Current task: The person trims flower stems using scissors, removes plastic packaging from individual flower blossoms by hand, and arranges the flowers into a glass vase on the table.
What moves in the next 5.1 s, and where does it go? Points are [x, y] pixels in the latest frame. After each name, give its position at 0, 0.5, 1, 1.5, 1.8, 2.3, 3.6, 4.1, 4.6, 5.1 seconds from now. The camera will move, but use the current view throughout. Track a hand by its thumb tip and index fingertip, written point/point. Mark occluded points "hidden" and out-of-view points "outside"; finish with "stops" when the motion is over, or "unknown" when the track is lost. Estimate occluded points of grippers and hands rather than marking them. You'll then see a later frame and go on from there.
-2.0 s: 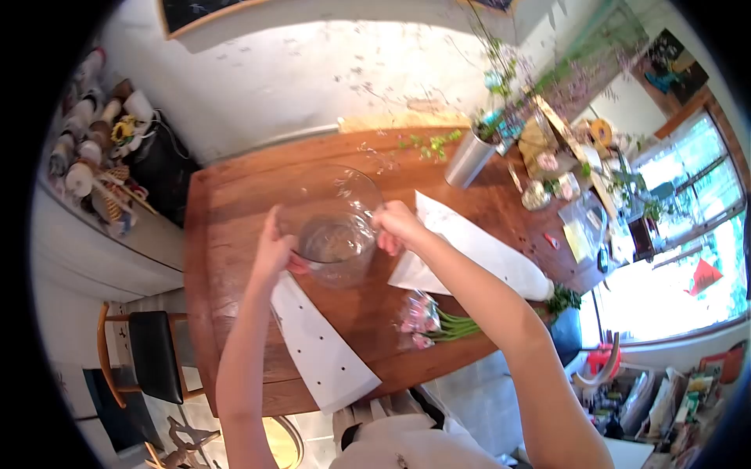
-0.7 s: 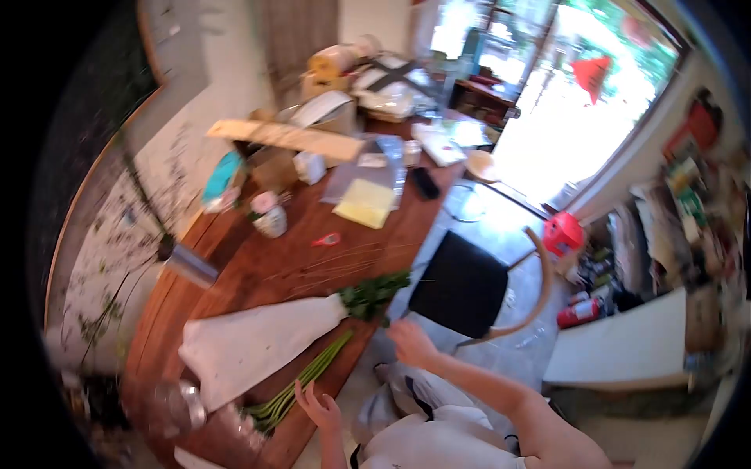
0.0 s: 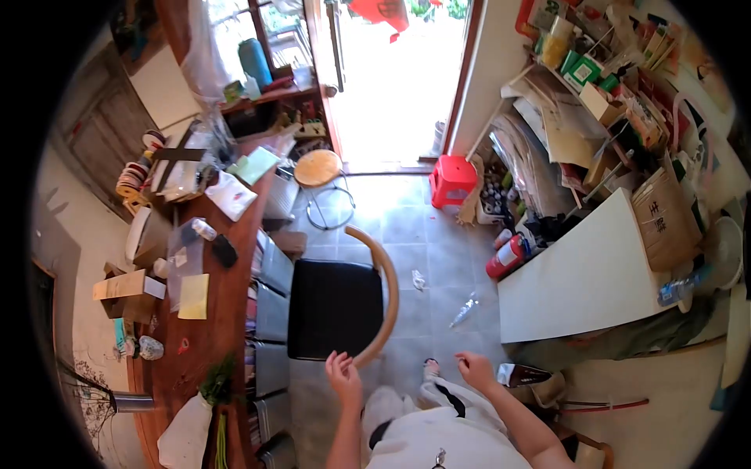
teal-handled scissors: hidden hidden hidden hidden hidden [310, 142] [216, 400] [205, 413] [179, 382] [194, 338]
left hand: [351, 369]/[345, 358] [401, 280]/[383, 274] [365, 230]/[359, 241] [379, 263]/[377, 277] [319, 204]/[320, 213] [316, 169]/[317, 172] outside outside outside/[210, 466] outside
right hand: [463, 362]/[460, 359] [488, 254]/[484, 255] [424, 169]/[422, 169] [315, 125]/[313, 121] [318, 123]/[313, 122] [324, 136]/[315, 137] [221, 407]/[225, 394] [208, 422]/[210, 406] [180, 389]/[180, 378] [197, 335]/[188, 330]

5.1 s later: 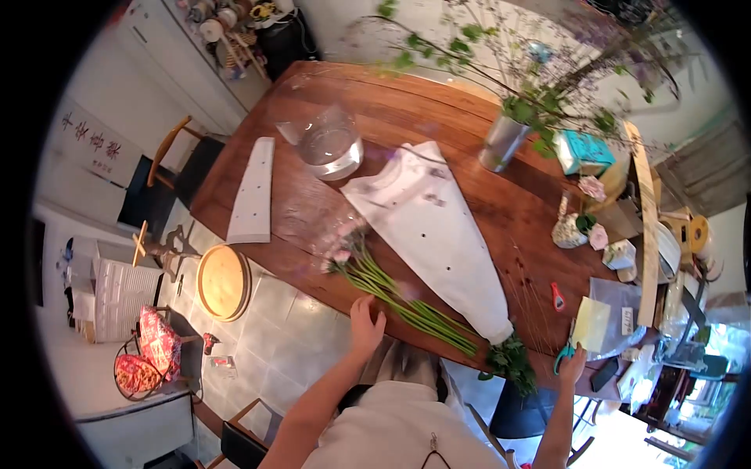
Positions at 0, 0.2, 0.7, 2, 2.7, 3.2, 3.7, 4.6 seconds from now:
pink gerbera with curved stem: hidden hidden [304, 273] [274, 261] [275, 241] [283, 234] [301, 241] [296, 277]
clear plastic blossom sleeve: hidden hidden [298, 272] [265, 267] [273, 243] [286, 221] [306, 231] [300, 257]
left hand: [382, 313]/[372, 299] [352, 278]/[346, 282] [309, 272]/[312, 270] [287, 271]/[288, 257] [277, 255]/[291, 245] [284, 254]/[297, 255] [297, 262]/[308, 248] [292, 286]/[309, 284]
right hand: [566, 355]/[575, 342] [514, 330]/[514, 319] [333, 290]/[334, 285] [284, 267]/[280, 256] [284, 259]/[283, 241] [286, 266]/[279, 248] [303, 265]/[299, 260] [324, 246]/[333, 253]

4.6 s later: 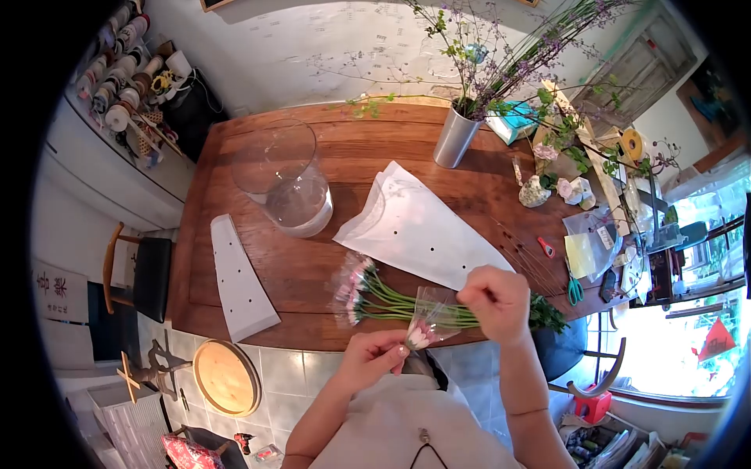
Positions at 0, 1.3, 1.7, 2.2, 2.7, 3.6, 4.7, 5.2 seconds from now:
pink gerbera with curved stem: [420, 337] [401, 380] [377, 393] [376, 395] [374, 394] [365, 406] hidden [277, 134]
clear plastic blossom sleeve: [433, 317] [410, 348] [474, 367] hidden hidden hidden hidden hidden
left hand: [404, 347]/[415, 337] [387, 401]/[390, 394] [362, 396]/[359, 392] [364, 394]/[357, 395] [362, 401]/[358, 393] [356, 404]/[359, 396] [229, 325]/[233, 287] [322, 325]/[321, 319]
right hand: [455, 296]/[463, 297] [428, 329]/[440, 339] [461, 339]/[471, 341] [373, 412]/[356, 378] [365, 418]/[349, 400] [405, 443]/[389, 422] [394, 280]/[395, 284] [257, 163]/[273, 167]

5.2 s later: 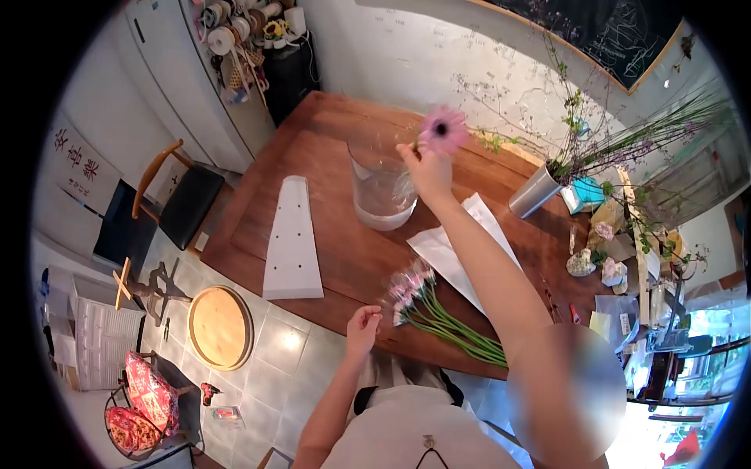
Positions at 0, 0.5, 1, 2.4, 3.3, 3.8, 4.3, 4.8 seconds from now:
pink gerbera with curved stem: [442, 131] [345, 183] stops
light pink gerbera: hidden hidden [435, 295] [440, 306] [430, 301] [423, 307] [419, 309] [414, 304]
clear plastic blossom sleeve: hidden hidden [436, 288] [440, 300] [431, 297] [465, 332] [423, 328] [426, 315]
left hand: [377, 313]/[378, 308] [406, 340]/[409, 339] [434, 310]/[432, 302] [436, 317]/[433, 321] [434, 317]/[428, 304] [420, 294]/[421, 295] [416, 298]/[416, 296] [390, 293]/[393, 294]
right hand: [401, 145]/[409, 155] [427, 323]/[432, 323] [442, 323]/[442, 316] [450, 324]/[451, 314] [437, 319]/[440, 317] [443, 307]/[446, 301] [427, 303]/[431, 308] [458, 309]/[457, 318]

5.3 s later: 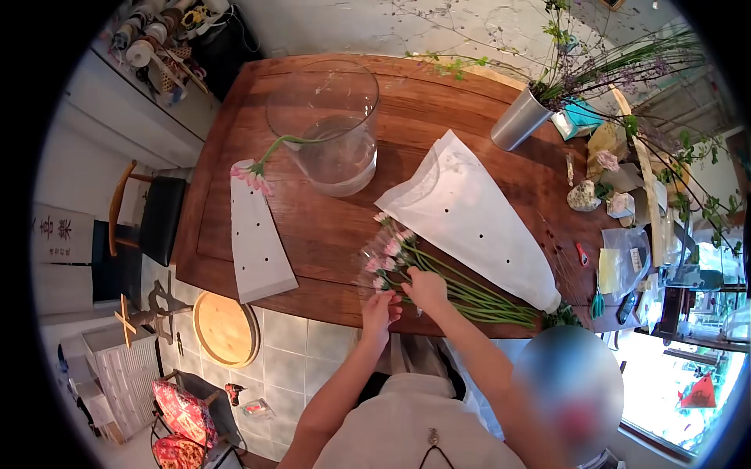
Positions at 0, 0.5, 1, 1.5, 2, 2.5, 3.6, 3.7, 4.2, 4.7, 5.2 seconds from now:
light pink gerbera: [384, 285] [381, 277] [386, 283] [399, 286] [413, 308] [438, 318] [357, 313] [349, 313] [343, 313] [438, 391] outside
clear plastic blossom sleeve: hidden [372, 268] [373, 277] [388, 272] [527, 266] [478, 353] hidden hidden hidden hidden hidden
left hand: [389, 294]/[393, 292] [398, 286]/[398, 287] [396, 288]/[402, 298] [409, 294]/[411, 291] [416, 314]/[420, 309] [439, 329]/[445, 313] [372, 313]/[367, 308] [363, 312]/[359, 308] [360, 310]/[357, 308] [447, 454]/[476, 391] unknown
right hand: [407, 282]/[412, 276] [405, 289]/[408, 283] [414, 292]/[416, 289] [425, 314]/[424, 301] [539, 246]/[542, 250] [463, 319]/[461, 311] [394, 278]/[397, 276] [398, 278]/[400, 277] [413, 324]/[421, 318] [480, 320]/[483, 316] [497, 306]/[506, 296]

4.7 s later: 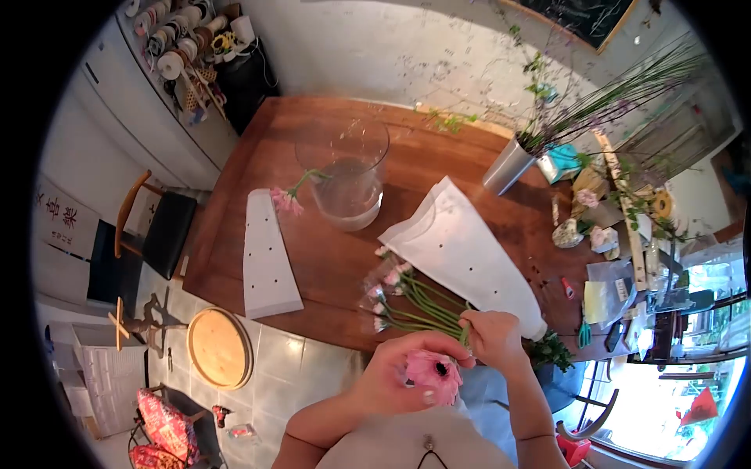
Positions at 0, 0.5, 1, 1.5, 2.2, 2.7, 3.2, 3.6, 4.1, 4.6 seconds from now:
light pink gerbera: [432, 373] [361, 437] [279, 170] [333, 196] stops
deep pink gerbera: hidden hidden hidden [380, 325] [382, 336] [400, 335] [431, 302] [456, 300] [482, 228] [458, 374]
clear plastic blossom sleeve: hidden hidden hidden [371, 323] [360, 333] [379, 329] [404, 304] [458, 304] [517, 271] [546, 356]
left hand: [441, 396]/[462, 353] outside [243, 192]/[268, 158] [333, 217]/[320, 191] [406, 334]/[390, 310] [413, 346]/[408, 319] [440, 312]/[432, 271] [454, 307]/[444, 265] [458, 262]/[456, 253] [450, 306]/[437, 297]
right hand: [466, 324]/[469, 320] [466, 260]/[467, 247] [344, 175]/[348, 164] [409, 332]/[411, 331] [420, 342]/[419, 327] [427, 348]/[429, 338] [458, 317]/[464, 313] [477, 312]/[482, 313] [552, 252]/[551, 255] [579, 329]/[580, 327]

